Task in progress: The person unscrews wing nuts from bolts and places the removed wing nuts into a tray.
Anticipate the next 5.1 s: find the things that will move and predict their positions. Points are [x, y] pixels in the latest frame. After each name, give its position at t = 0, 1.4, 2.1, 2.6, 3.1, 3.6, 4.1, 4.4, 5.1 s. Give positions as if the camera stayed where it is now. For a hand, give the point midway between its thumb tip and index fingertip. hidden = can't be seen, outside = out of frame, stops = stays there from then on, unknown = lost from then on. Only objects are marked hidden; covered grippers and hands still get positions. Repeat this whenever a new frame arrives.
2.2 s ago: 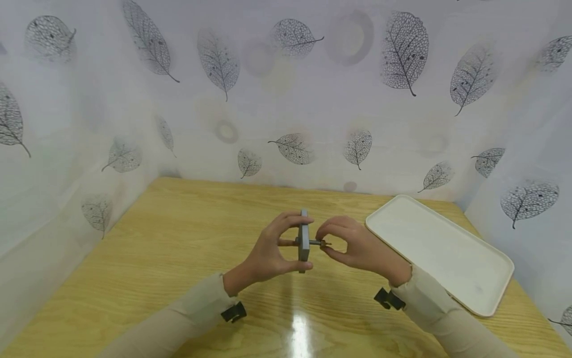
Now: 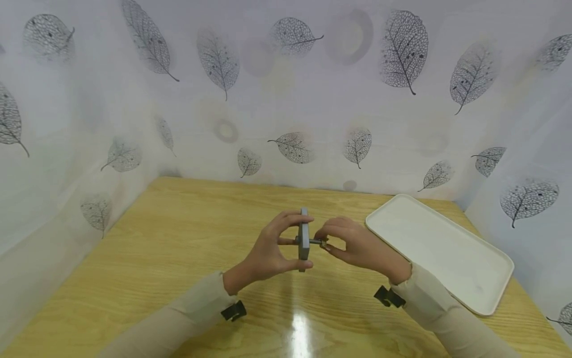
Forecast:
metal wing nut: [324, 244] [323, 243] [324, 241] [326, 241] [340, 235] [348, 231] [359, 229] [365, 229] [392, 223]
right hand: [319, 245] [320, 246] [321, 244] [321, 244] [334, 239] [343, 235] [352, 233] [360, 235] [389, 232]

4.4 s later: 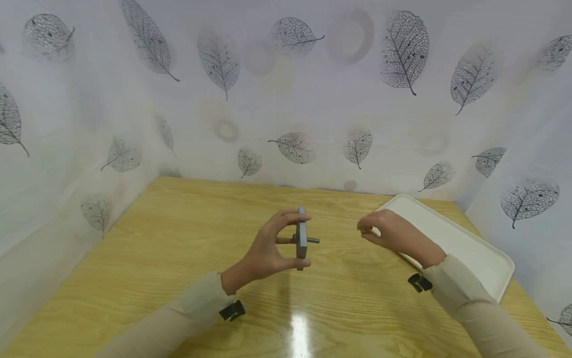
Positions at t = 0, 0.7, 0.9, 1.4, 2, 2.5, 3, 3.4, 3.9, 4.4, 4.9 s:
metal wing nut: [366, 230] [392, 224] [404, 223] [420, 222] [429, 229] [430, 231] stops
right hand: [360, 235] [389, 232] [400, 231] [416, 230] [427, 237] [429, 239] [428, 238] [427, 238] [428, 235] [411, 223] [387, 222]

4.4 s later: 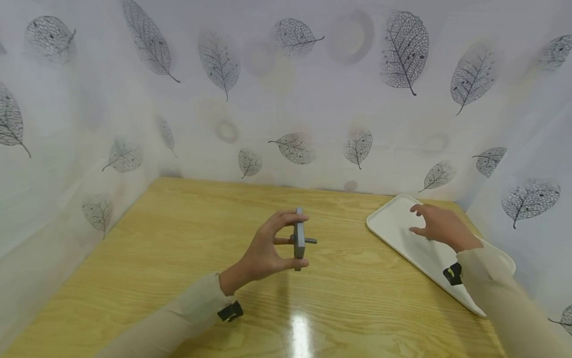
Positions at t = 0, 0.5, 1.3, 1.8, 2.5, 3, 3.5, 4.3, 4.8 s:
gray square plate with bolt: [299, 239] [299, 238] [295, 238] [293, 236] [284, 231] [275, 220] [270, 212] [272, 216] [272, 218]
left hand: [307, 241] [307, 240] [301, 236] [296, 232] [285, 222] [275, 212] [270, 206] [274, 211] [267, 217]
right hand: [411, 223] [387, 223] [374, 224] [374, 224] [374, 225] [372, 228] stops

